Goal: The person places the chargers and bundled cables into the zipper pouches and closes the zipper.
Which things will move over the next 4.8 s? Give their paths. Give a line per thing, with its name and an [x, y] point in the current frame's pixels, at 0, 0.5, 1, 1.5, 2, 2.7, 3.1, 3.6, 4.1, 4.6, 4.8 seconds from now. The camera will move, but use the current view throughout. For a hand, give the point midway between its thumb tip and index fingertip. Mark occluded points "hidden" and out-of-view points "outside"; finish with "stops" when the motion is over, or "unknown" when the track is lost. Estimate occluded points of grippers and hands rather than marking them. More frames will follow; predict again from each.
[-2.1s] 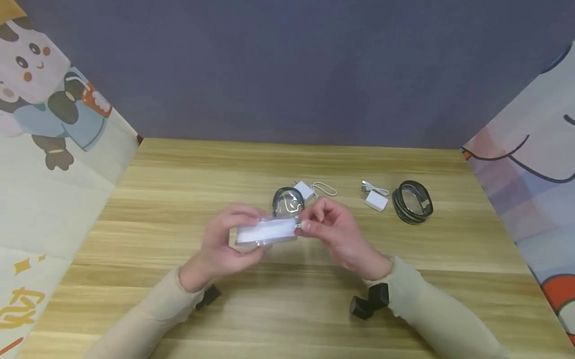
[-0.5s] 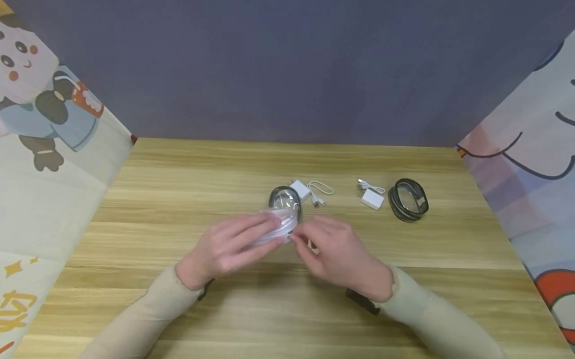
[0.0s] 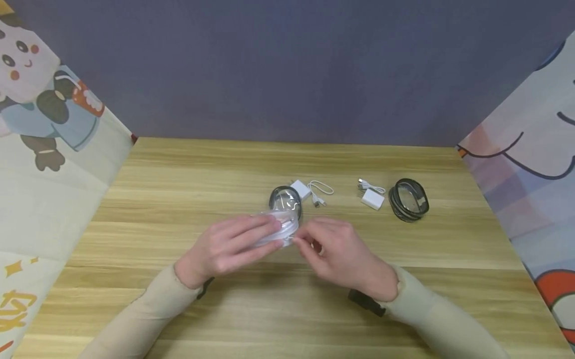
right hand: [296, 243] [297, 245] [299, 243] [301, 237] [304, 235] [297, 236] [297, 240] [304, 238] [306, 235] [300, 235] [298, 235]

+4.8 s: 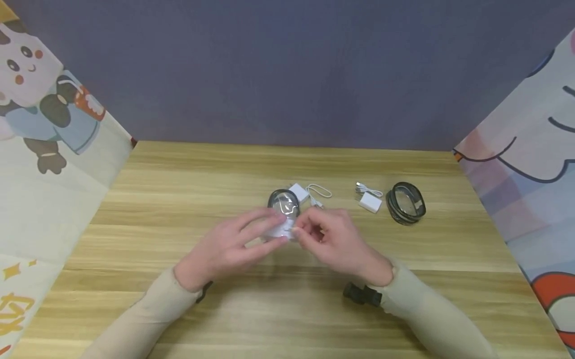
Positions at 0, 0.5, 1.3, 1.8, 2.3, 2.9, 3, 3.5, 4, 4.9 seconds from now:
clear zipper pouch with white trim: [278, 228] [277, 238] [277, 237] [275, 237] [273, 235] [278, 238] [279, 239] [279, 237] [278, 237] [252, 213]
left hand: [280, 242] [285, 248] [277, 253] [274, 257] [280, 251] [284, 251] [285, 253] [278, 255] [276, 253] [249, 227]
right hand: [295, 235] [295, 240] [304, 240] [307, 237] [305, 238] [299, 244] [299, 245] [301, 247] [297, 240] [309, 240]

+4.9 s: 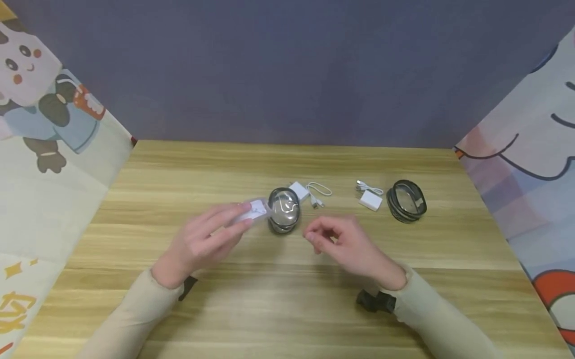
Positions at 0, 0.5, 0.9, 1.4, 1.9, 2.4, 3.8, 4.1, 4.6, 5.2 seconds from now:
clear zipper pouch with white trim: [251, 212] [231, 209] [223, 204] [217, 203] stops
left hand: [248, 226] [230, 207] [222, 193] [218, 185] [215, 180] [217, 186] [250, 192] [272, 203] [288, 212] [290, 214]
right hand: [308, 239] [314, 239] [317, 239] [323, 238] [322, 242] [327, 246] [338, 225] [335, 212] [325, 202] [318, 193]

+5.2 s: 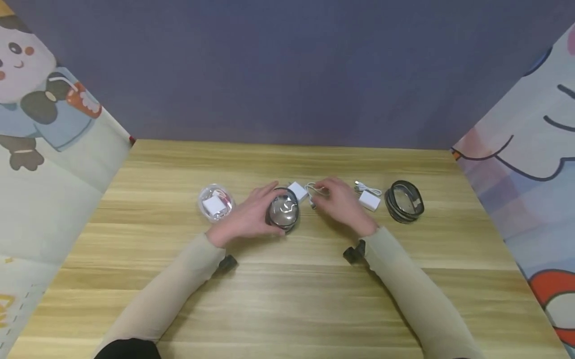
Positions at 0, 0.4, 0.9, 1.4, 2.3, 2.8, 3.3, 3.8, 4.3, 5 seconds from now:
bundled white USB cable: [315, 192] [316, 193] [316, 192] [319, 190] [322, 190] [305, 196] [301, 202] [297, 205] [296, 205] [292, 206]
left hand: [289, 214] [288, 213] [287, 212] [284, 209] [281, 206] [279, 205] [279, 200] [292, 208] [289, 206] [286, 203]
right hand: [316, 193] [317, 198] [318, 203] [320, 198] [322, 199] [301, 208] [299, 214] [292, 218] [293, 217] [291, 205]

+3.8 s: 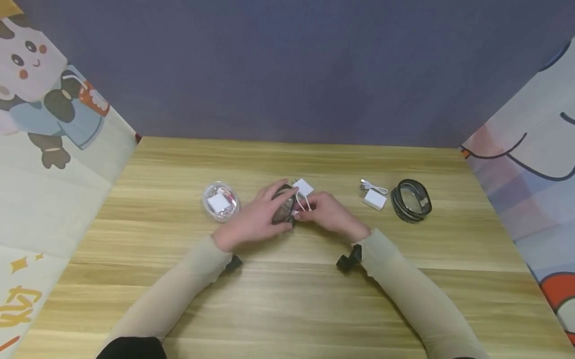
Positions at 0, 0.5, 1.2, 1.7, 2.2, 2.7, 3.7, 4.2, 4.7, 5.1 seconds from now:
bundled white USB cable: [302, 203] [301, 204] [296, 205] [294, 206] [295, 212] stops
right hand: [297, 217] [298, 216] [296, 204] [296, 203] [298, 212] [297, 207] [313, 192] [303, 186] [305, 193] [303, 193]

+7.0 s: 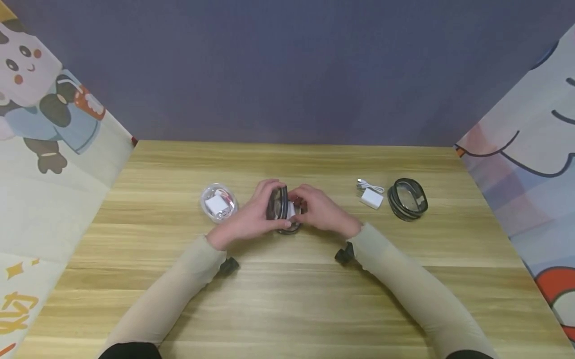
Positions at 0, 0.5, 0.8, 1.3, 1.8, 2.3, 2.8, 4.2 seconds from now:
left hand: [289, 205] [291, 205] [292, 207] [282, 197] [282, 205] [279, 211] [281, 209] [285, 201]
right hand: [291, 210] [301, 195] [306, 192] [304, 195] [303, 198] [299, 205] [299, 206] [300, 200]

